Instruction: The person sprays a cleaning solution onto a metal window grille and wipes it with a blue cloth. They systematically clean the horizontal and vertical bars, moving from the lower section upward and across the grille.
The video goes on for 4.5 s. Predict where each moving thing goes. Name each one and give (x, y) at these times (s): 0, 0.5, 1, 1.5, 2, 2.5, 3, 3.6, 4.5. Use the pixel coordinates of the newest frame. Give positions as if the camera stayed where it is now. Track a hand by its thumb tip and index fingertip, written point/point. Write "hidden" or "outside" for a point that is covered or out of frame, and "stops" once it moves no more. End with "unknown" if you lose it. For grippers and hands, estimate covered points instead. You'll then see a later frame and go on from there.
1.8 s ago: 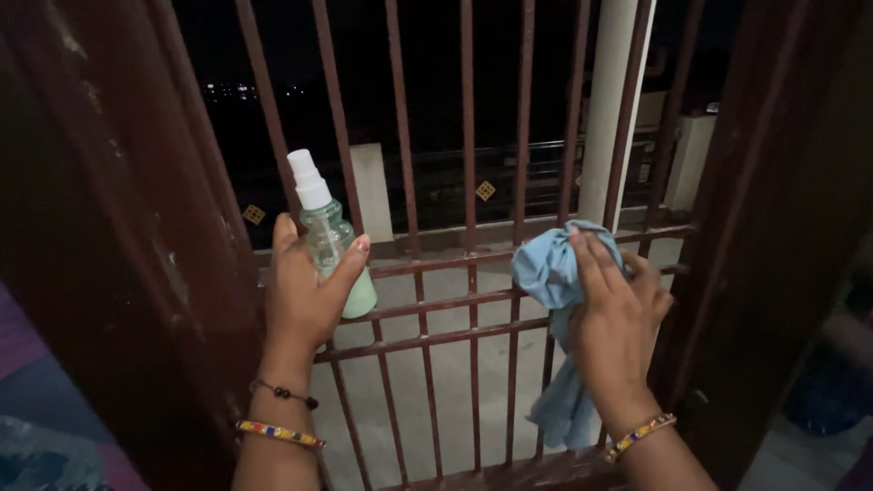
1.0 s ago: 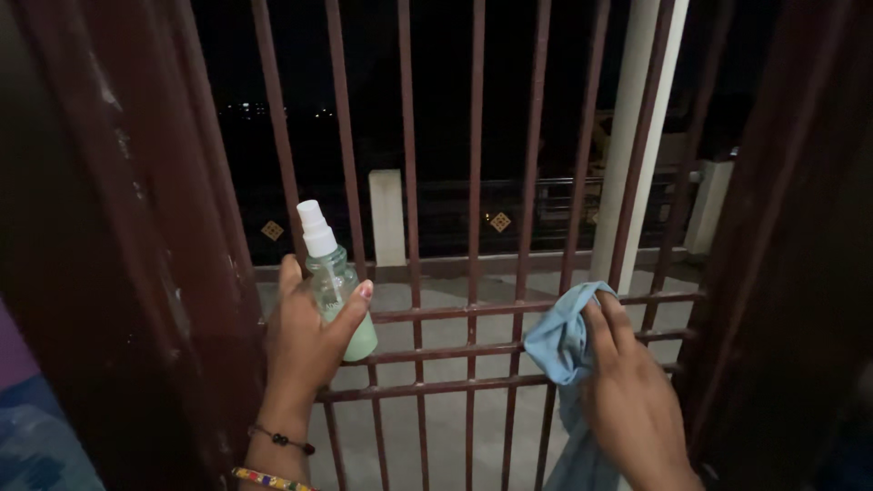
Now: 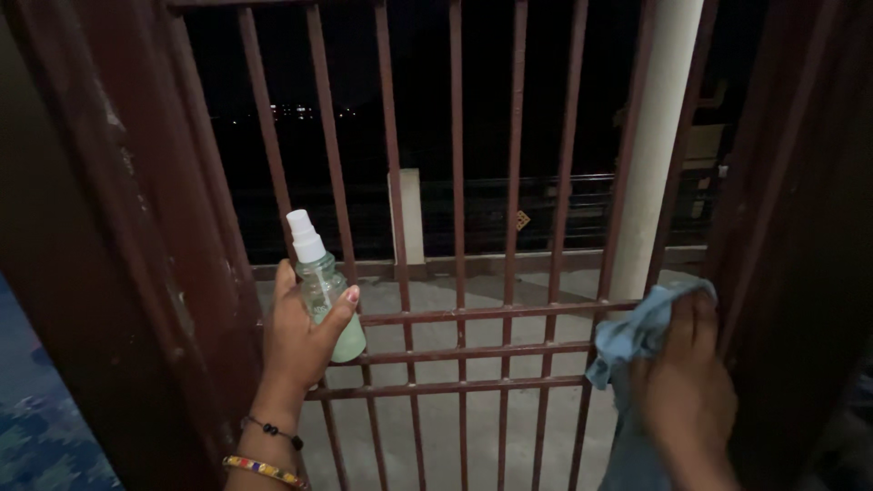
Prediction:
blue cloth: (641, 344) (632, 370) (638, 368) (626, 380) (592, 369) (601, 371) (644, 359) (636, 409) (614, 415)
right hand: (640, 356)/(689, 298) (631, 395)/(662, 345) (635, 365)/(655, 346) (626, 414)/(641, 372) (592, 395)/(609, 359) (609, 399)/(629, 352) (633, 385)/(658, 366) (625, 430)/(637, 423) (593, 457)/(612, 426)

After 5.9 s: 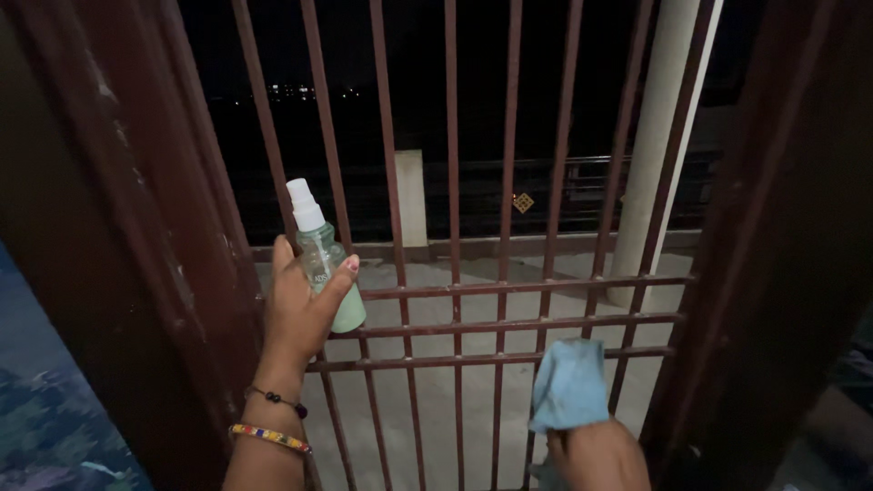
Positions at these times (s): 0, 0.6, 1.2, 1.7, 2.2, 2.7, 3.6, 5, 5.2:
green spray bottle with white nozzle: (323, 256) (324, 256) (325, 257) (326, 256) (329, 253) (333, 251) (340, 253) (344, 263) (346, 264)
blue cloth: (569, 390) (553, 370) (526, 373) (506, 366) (501, 375) (488, 371) (442, 376) (447, 385) (491, 393)
left hand: (356, 261)/(339, 266) (356, 260)/(343, 267) (359, 261)/(343, 269) (358, 262)/(342, 266) (362, 261)/(345, 266) (367, 261)/(347, 267) (371, 264)/(352, 266) (374, 271)/(352, 268) (375, 275)/(355, 269)
right hand: (551, 427)/(568, 428) (544, 397)/(558, 401) (524, 413)/(544, 372) (499, 393)/(519, 380) (489, 423)/(511, 365) (489, 398)/(494, 351) (448, 399)/(447, 353) (466, 396)/(456, 363) (510, 385)/(500, 364)

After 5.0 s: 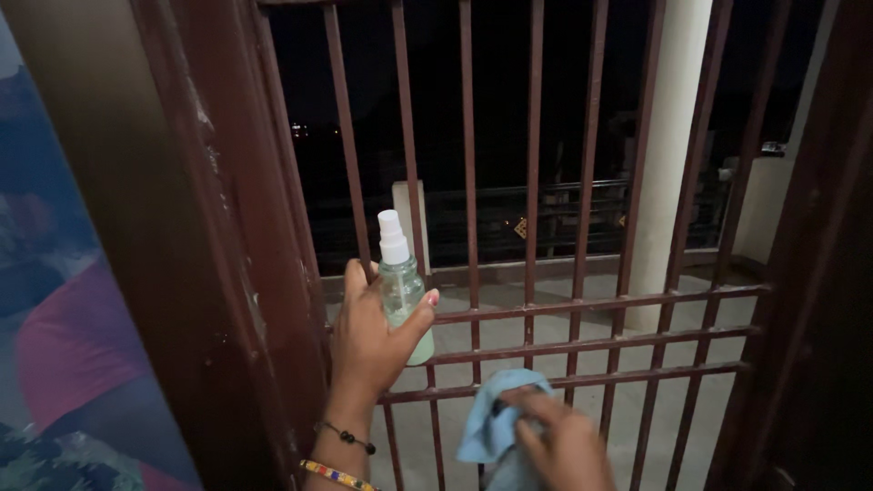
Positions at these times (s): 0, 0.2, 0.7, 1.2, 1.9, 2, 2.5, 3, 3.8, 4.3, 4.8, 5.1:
green spray bottle with white nozzle: (402, 288) (405, 289) (402, 290) (397, 294) (395, 301) (393, 305) (390, 304) (392, 304) (388, 300) (385, 300) (382, 289) (392, 297)
blue cloth: (501, 416) (545, 423) (623, 417) (645, 391) (578, 386) (601, 387) (651, 381) (669, 359) (660, 361) (654, 364) (685, 358) (688, 366)
left hand: (437, 296)/(408, 293) (439, 300)/(412, 294) (436, 299)/(411, 295) (434, 300)/(406, 303) (432, 305)/(405, 303) (429, 309)/(402, 304) (426, 307)/(399, 311) (431, 303)/(399, 292) (425, 305)/(387, 282) (423, 301)/(394, 298) (419, 294)/(399, 304) (429, 298)/(405, 304)
right hand: (522, 427)/(508, 391) (566, 414)/(552, 392) (645, 400)/(639, 391) (672, 363)/(677, 336) (584, 376)/(583, 348) (604, 373)/(603, 352) (671, 377)/(663, 353) (684, 353)/(695, 339) (679, 362)/(699, 342) (669, 359)/(684, 330) (686, 351)/(711, 339) (688, 347)/(702, 341)

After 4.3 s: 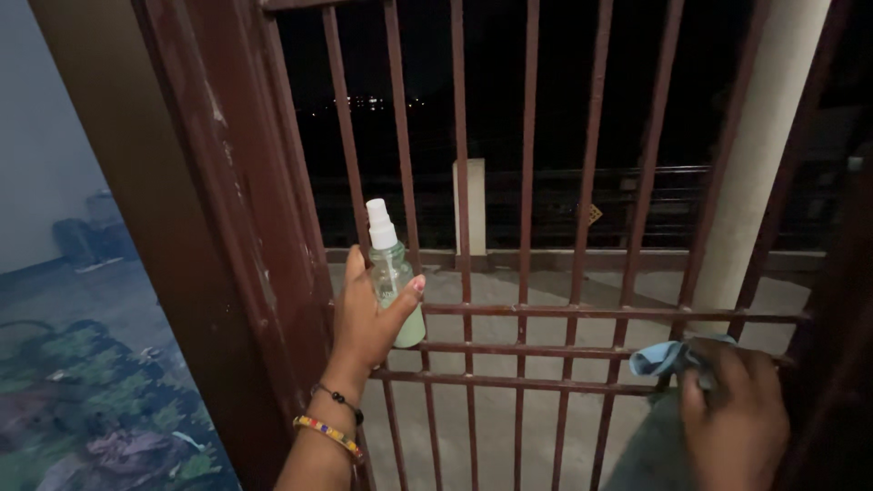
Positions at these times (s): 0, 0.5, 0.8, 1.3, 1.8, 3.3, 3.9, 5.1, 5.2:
green spray bottle with white nozzle: (393, 274) (391, 264) (398, 272) (412, 269) (403, 272) (397, 271) (401, 276) stops
blue cloth: (668, 378) (706, 378) (709, 387) (619, 399) (489, 409) (509, 382) (481, 388) (531, 360) (548, 361)
left hand: (425, 279)/(404, 274) (421, 273)/(407, 280) (429, 276)/(412, 280) (444, 278)/(421, 277) (425, 282)/(418, 281) (420, 283)/(419, 290) (425, 285)/(418, 283) (426, 289)/(418, 294) (426, 291)/(417, 296)
right hand: (687, 376)/(709, 347) (708, 370)/(741, 362) (713, 367)/(730, 363) (620, 372)/(626, 343) (490, 358)/(492, 337) (521, 405)/(510, 377) (481, 404)/(470, 379) (547, 344)/(525, 313) (569, 349)/(545, 314)

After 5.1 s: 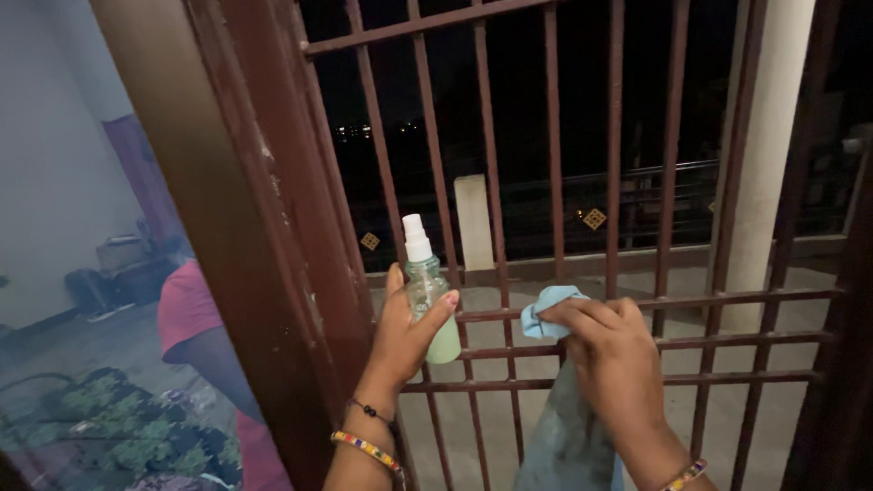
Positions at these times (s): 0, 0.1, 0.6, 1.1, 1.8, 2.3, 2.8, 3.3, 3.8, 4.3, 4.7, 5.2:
green spray bottle with white nozzle: (428, 289) (429, 291) (427, 292) (428, 289) (431, 287) (434, 285) (436, 283) (441, 280) stops
blue cloth: (561, 355) (577, 355) (706, 357) (798, 335) (768, 418) (758, 457) (742, 457) outside outside (856, 345) (834, 455) outside
left hand: (453, 295)/(444, 301) (454, 297)/(444, 304) (454, 299)/(445, 300) (455, 297)/(445, 302) (461, 297)/(446, 300) (465, 294)/(451, 300) (467, 296)/(451, 302) (471, 292)/(456, 295) stops
right hand: (575, 339)/(550, 310) (596, 341)/(570, 310) (731, 350)/(707, 305) (794, 333)/(832, 294) (772, 438)/(801, 408) (759, 457)/(783, 457) (749, 431)/(760, 425) outside outside (835, 334)/outside (803, 453)/(828, 455) outside

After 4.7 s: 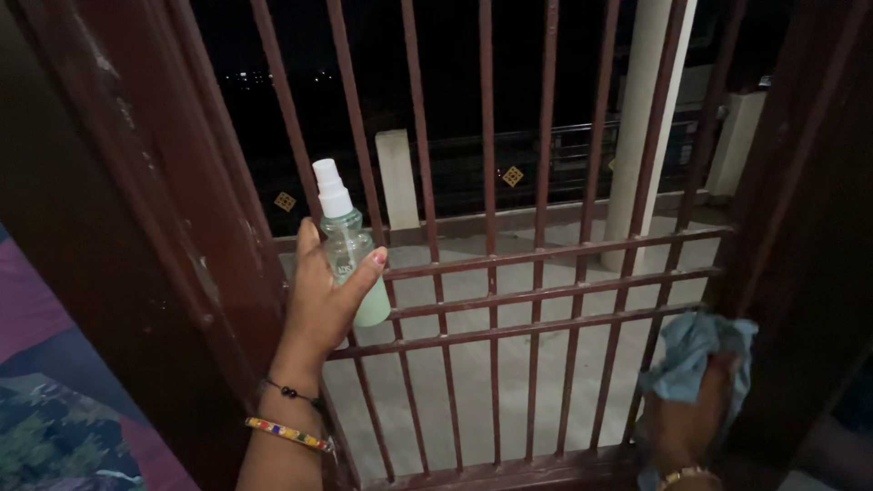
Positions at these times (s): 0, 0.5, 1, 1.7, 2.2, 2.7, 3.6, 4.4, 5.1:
blue cloth: (696, 357) (676, 423) (655, 460) (738, 239) (710, 353) (692, 427) (682, 293) (642, 424) (636, 418)
right hand: (675, 360)/(691, 358) (667, 425)/(685, 413) (660, 450)/(675, 441) (707, 210)/(737, 188) (688, 346)/(700, 338) (675, 423)/(685, 420) (637, 289)/(640, 270) (632, 399)/(632, 432) (644, 368)/(634, 401)

